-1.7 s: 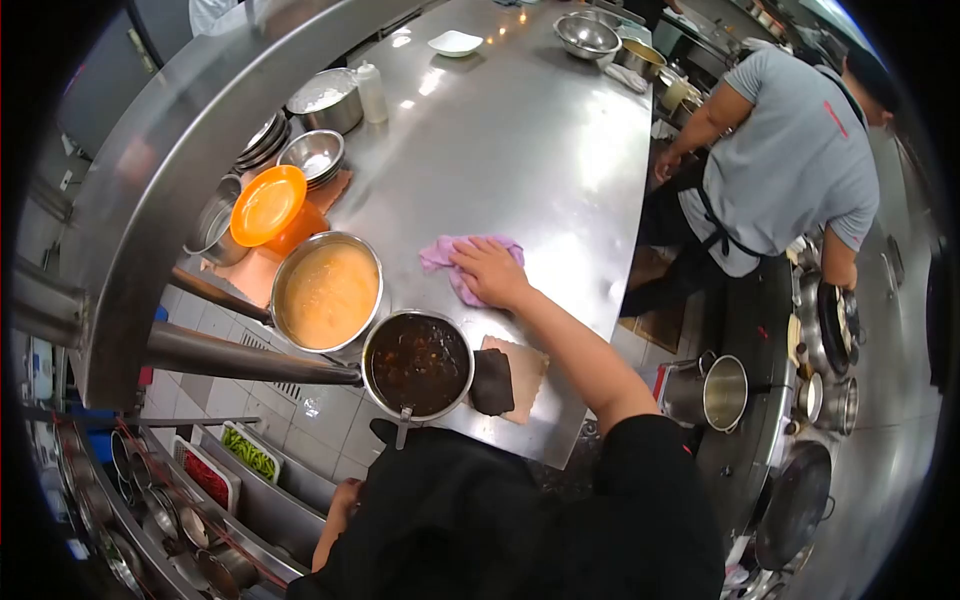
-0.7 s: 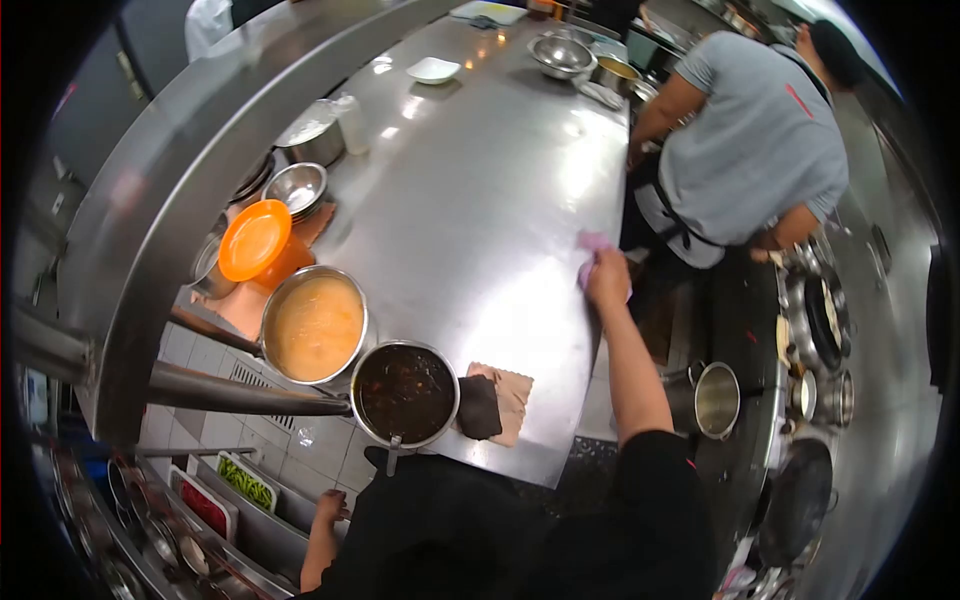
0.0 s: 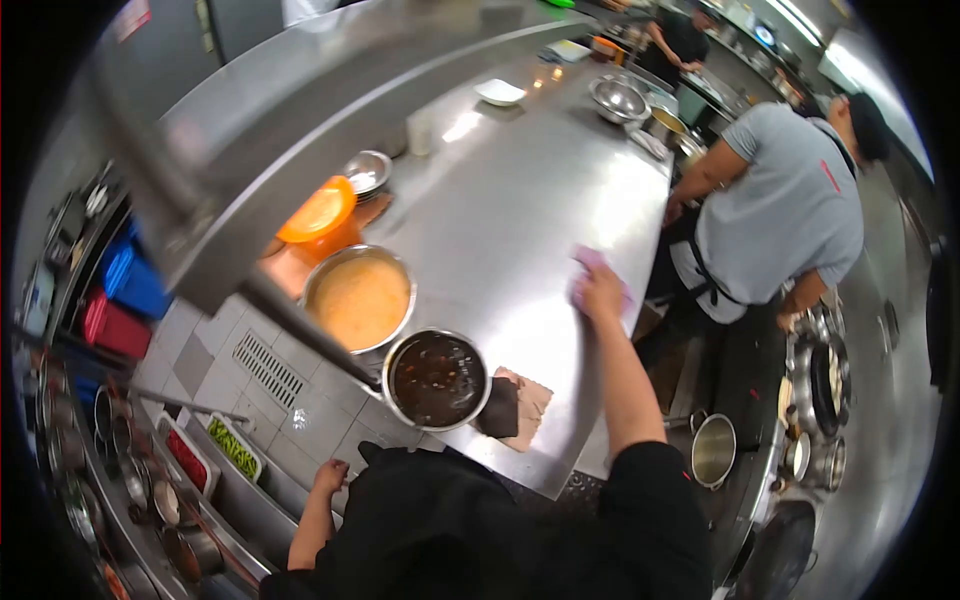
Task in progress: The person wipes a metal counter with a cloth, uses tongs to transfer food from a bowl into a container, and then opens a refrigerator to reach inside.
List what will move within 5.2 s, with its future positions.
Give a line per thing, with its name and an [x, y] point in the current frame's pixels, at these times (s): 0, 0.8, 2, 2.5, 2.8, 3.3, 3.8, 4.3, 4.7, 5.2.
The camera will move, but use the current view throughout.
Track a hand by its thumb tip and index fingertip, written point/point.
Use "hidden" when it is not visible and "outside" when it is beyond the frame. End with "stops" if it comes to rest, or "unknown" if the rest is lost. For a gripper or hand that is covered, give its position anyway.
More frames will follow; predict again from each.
pink cloth: [591, 277] [602, 507] [367, 404] [282, 341] [237, 300] [254, 201] [380, 102] [456, 98] [483, 68] [498, 77]
left hand: [347, 462]/[346, 463] [273, 414]/[274, 423] [223, 269]/[222, 274] [245, 229]/[246, 232] [257, 202]/[256, 206] [310, 153]/[309, 156] [346, 125]/[347, 129] [367, 113]/[362, 116] [408, 100]/[406, 104] [407, 87]/[402, 90]
right hand: [587, 275]/[589, 264] [573, 485]/[562, 483] [358, 375]/[364, 371] [270, 312]/[281, 327] [237, 285]/[244, 299] [263, 187]/[265, 200] [369, 78]/[374, 86] [445, 80]/[458, 78] [480, 52]/[485, 49] [493, 63]/[502, 60]

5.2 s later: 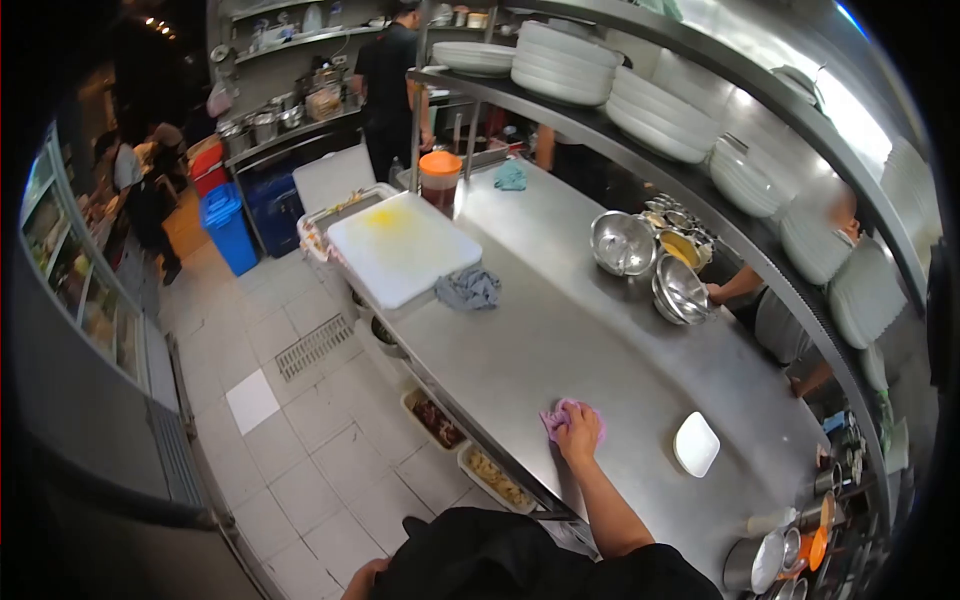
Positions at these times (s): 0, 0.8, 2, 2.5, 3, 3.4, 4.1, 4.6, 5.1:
pink cloth: [571, 421] [556, 343] stops
green towel: hidden outside [330, 258] [312, 237] [309, 228] [352, 217] [383, 185] [357, 222] [326, 269]
left hand: [393, 558]/[388, 565] [316, 439]/[316, 449] [336, 223]/[350, 228] [323, 216]/[328, 204] [288, 180]/[310, 177] [339, 205]/[369, 210] [334, 232]/[367, 227] [349, 221]/[370, 217] [330, 268]/[345, 263]
right hand: [564, 422]/[567, 402] outside [316, 253]/[327, 245] [304, 210]/[304, 191] [325, 249]/[322, 219] [326, 214]/[344, 187] [387, 164]/[406, 153] [347, 206]/[355, 183] [333, 248]/[331, 240]

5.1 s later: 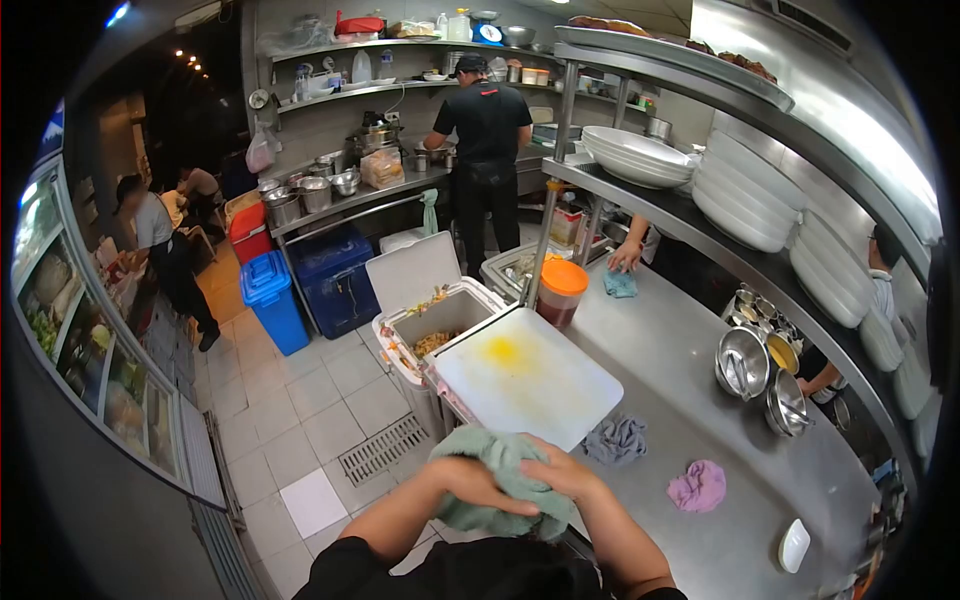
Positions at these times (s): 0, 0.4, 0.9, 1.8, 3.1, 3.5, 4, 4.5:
green towel: [499, 477] [539, 449] [508, 418] [859, 211] [831, 133] stops
left hand: [525, 493]/[537, 477] [496, 402]/[512, 381] [490, 422]/[505, 406] [475, 484]/[469, 446] [444, 561]/[442, 565] [437, 552]/[431, 556] [451, 555]/[445, 558] [440, 551]/[436, 549]
right hand: [520, 460]/[504, 439] [559, 452]/[545, 424] [537, 469]/[534, 438] [881, 269]/[898, 247] [655, 448]/[651, 435] [607, 495]/[604, 489] stops

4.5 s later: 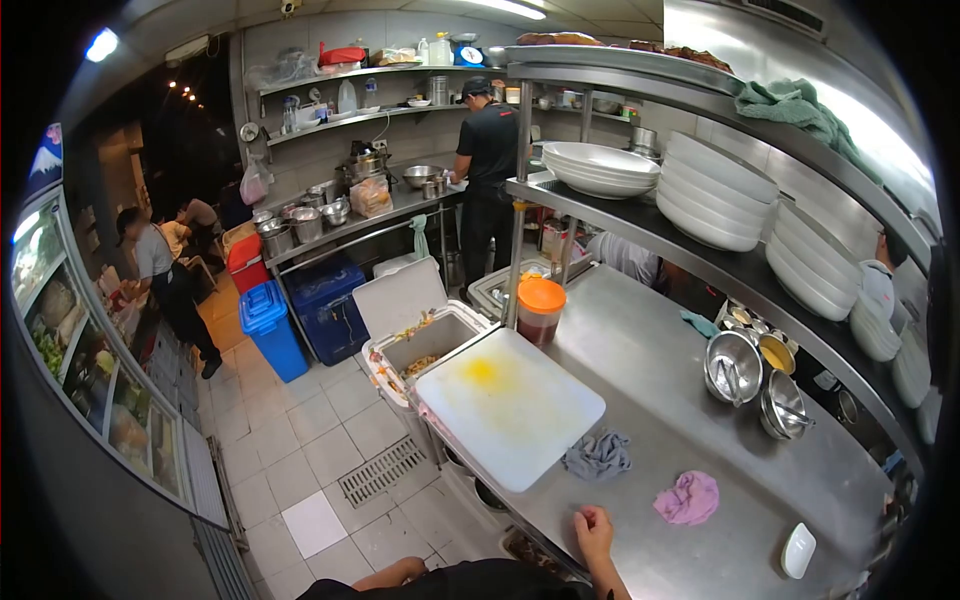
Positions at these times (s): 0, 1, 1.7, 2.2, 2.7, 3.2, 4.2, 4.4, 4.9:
left hand: [430, 568]/[427, 566] [422, 566]/[427, 565] [429, 558]/[427, 559] [435, 558]/[428, 556] [446, 547]/[443, 547] [459, 584]/[452, 582] outside [702, 587]/[699, 586] [705, 555]/[704, 550]
right hand: [581, 512]/[584, 509] [585, 506]/[585, 508] [584, 507]/[586, 508] [594, 516]/[591, 520] [589, 578]/[584, 582] outside outside outside [801, 562]/[802, 558]

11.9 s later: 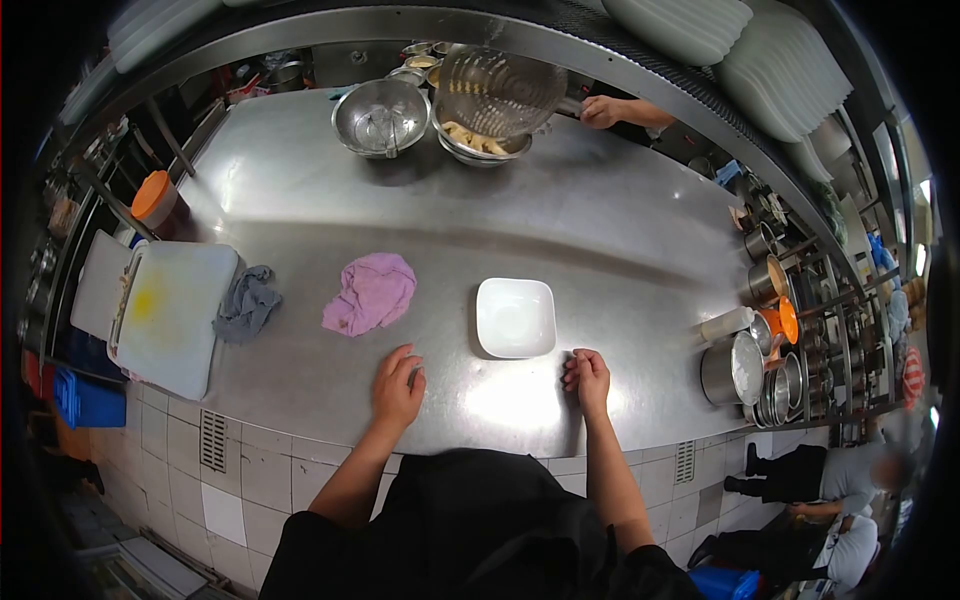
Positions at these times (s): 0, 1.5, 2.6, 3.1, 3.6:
steel mixing bowl: [482, 142] [499, 161] [513, 223] stops
metal tongs: hidden [540, 182] [552, 253] [559, 264] [588, 328]
left hand: [419, 370]/[417, 358] [467, 183]/[467, 197] [476, 245]/[465, 255] [473, 247]/[460, 259] [462, 251]/[456, 264]

